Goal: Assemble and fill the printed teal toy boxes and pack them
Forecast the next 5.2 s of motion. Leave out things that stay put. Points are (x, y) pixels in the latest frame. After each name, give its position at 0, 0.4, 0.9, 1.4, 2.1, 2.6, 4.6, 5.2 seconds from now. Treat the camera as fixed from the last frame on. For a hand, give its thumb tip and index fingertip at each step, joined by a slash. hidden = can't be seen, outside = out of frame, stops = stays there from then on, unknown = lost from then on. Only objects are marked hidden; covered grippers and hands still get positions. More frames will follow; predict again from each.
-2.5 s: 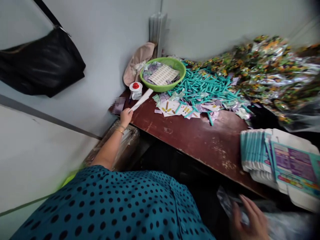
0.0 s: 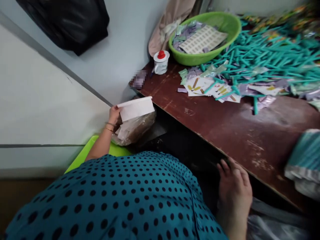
white paper sheet: hidden (157, 118) (170, 120) (175, 56) (209, 32) (206, 34) stops
printed teal toy box: outside outside outside outside outside outside (193, 149) (190, 151)
right hand: (234, 167)/(234, 162) (177, 131)/(179, 130) (164, 119)/(168, 105) (204, 123)/(214, 115) (207, 124)/(211, 116) outside unknown

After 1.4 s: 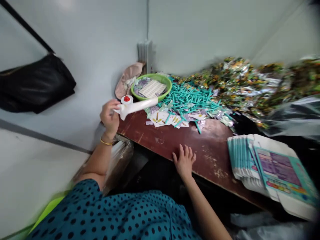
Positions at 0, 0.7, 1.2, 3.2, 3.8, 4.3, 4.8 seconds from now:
white paper sheet: (138, 106) (155, 88) stops
printed teal toy box: (281, 171) (281, 171) (278, 170) (173, 180) (172, 184) (174, 187) (181, 147)
left hand: (116, 111)/(119, 112) (152, 101)/(155, 99) (155, 148)/(160, 141) (178, 171)/(179, 157) (175, 167)/(181, 160) (180, 178)/(179, 176) (157, 146)/(158, 138)
right hand: (173, 153)/(177, 144) (176, 152)/(176, 144) (264, 165)/(270, 173) unknown

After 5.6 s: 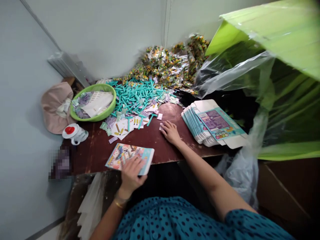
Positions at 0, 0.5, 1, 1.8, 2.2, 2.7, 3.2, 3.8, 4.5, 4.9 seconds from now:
printed teal toy box: (130, 159) (119, 164) (112, 168) (101, 175) (107, 172) (121, 167) (106, 168) (114, 148) (109, 146) (109, 146)
small purple and white packet: (162, 127) (153, 167) (140, 159) (129, 151) (129, 151) (129, 151) (130, 150) hidden hidden hidden
white sticker card with gold marks: hidden (116, 139) (119, 133) (140, 148) (160, 159) (120, 198) hidden hidden hidden hidden
left hand: (145, 170)/(145, 159) (111, 177)/(119, 167) unknown
right hand: (161, 129)/(160, 124) (154, 165)/(147, 162) (124, 130)/(122, 130) (142, 157)/(141, 149) (166, 157)/(166, 160) (138, 181)/(129, 180) (127, 174)/(123, 160) (156, 143)/(153, 137) (203, 121)/(215, 113) (209, 122)/(229, 118)

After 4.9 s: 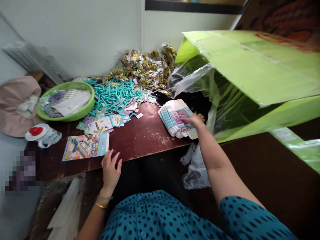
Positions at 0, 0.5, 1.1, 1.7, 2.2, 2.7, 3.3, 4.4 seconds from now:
clear bag of colourful toy parts: hidden hidden hidden hidden (150, 128) (159, 129) (128, 159) (151, 133)
black gun-shaped plastic plate: hidden hidden hidden (154, 87) (143, 132) (143, 134) (143, 135) (154, 140)
left hand: (120, 160)/(119, 153) (132, 143)/(129, 135) (131, 144)/(129, 135) (131, 143)/(129, 135) (131, 143)/(129, 136) (133, 151)/(133, 146) (131, 165)/(131, 156) (120, 153)/(111, 141)
right hand: (180, 118)/(194, 115) (136, 119)/(134, 114) (118, 107)/(116, 105) (159, 90)/(159, 90) (149, 140)/(149, 131) (166, 136)/(165, 129) (145, 140)/(144, 132) (152, 140)/(155, 133)

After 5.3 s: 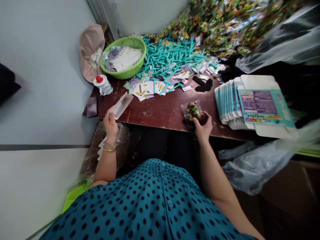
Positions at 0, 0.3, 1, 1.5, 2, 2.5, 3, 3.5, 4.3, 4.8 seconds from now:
printed teal toy box: (121, 107) (114, 108) (108, 106) (143, 113) (120, 108) (124, 106) (125, 105) (125, 105) (114, 106) (101, 105)
left hand: (109, 111)/(114, 109) (93, 113)/(101, 109) (73, 114)/(88, 103) (127, 126)/(138, 116) (109, 125)/(113, 114) (137, 118)/(137, 111) (167, 122)/(171, 119) (162, 122)/(168, 120) (105, 112)/(110, 109) (84, 111)/(89, 105)
right hand: (193, 117)/(202, 112) (195, 116)/(215, 109) (198, 137)/(202, 124) (186, 144)/(185, 135) (173, 146)/(170, 139) (173, 140)/(169, 134) (166, 141)/(162, 135) (189, 91)/(186, 90) (202, 127)/(201, 122) (188, 135)/(186, 131)

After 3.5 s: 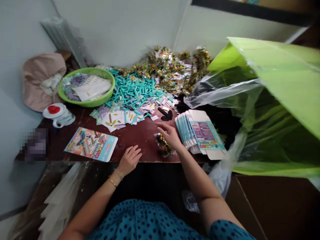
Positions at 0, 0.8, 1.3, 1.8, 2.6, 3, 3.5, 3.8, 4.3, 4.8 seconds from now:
printed teal toy box: (91, 144) (74, 150) (52, 151) hidden hidden (95, 143) stops
teal plastic stick: hidden hidden hidden hidden hidden hidden hidden hidden (164, 140) (157, 139)
left hand: (137, 157)/(142, 154) (56, 166)/(67, 155) (9, 176)/(28, 156) unknown
right hand: (158, 129)/(155, 126) (173, 163)/(171, 157) (163, 174)/(160, 166) (162, 176)/(159, 168) (156, 182)/(152, 175) (170, 148)/(166, 143) (172, 99)/(169, 97) (174, 101)/(173, 98) (168, 154)/(162, 152) (164, 145)/(170, 138)

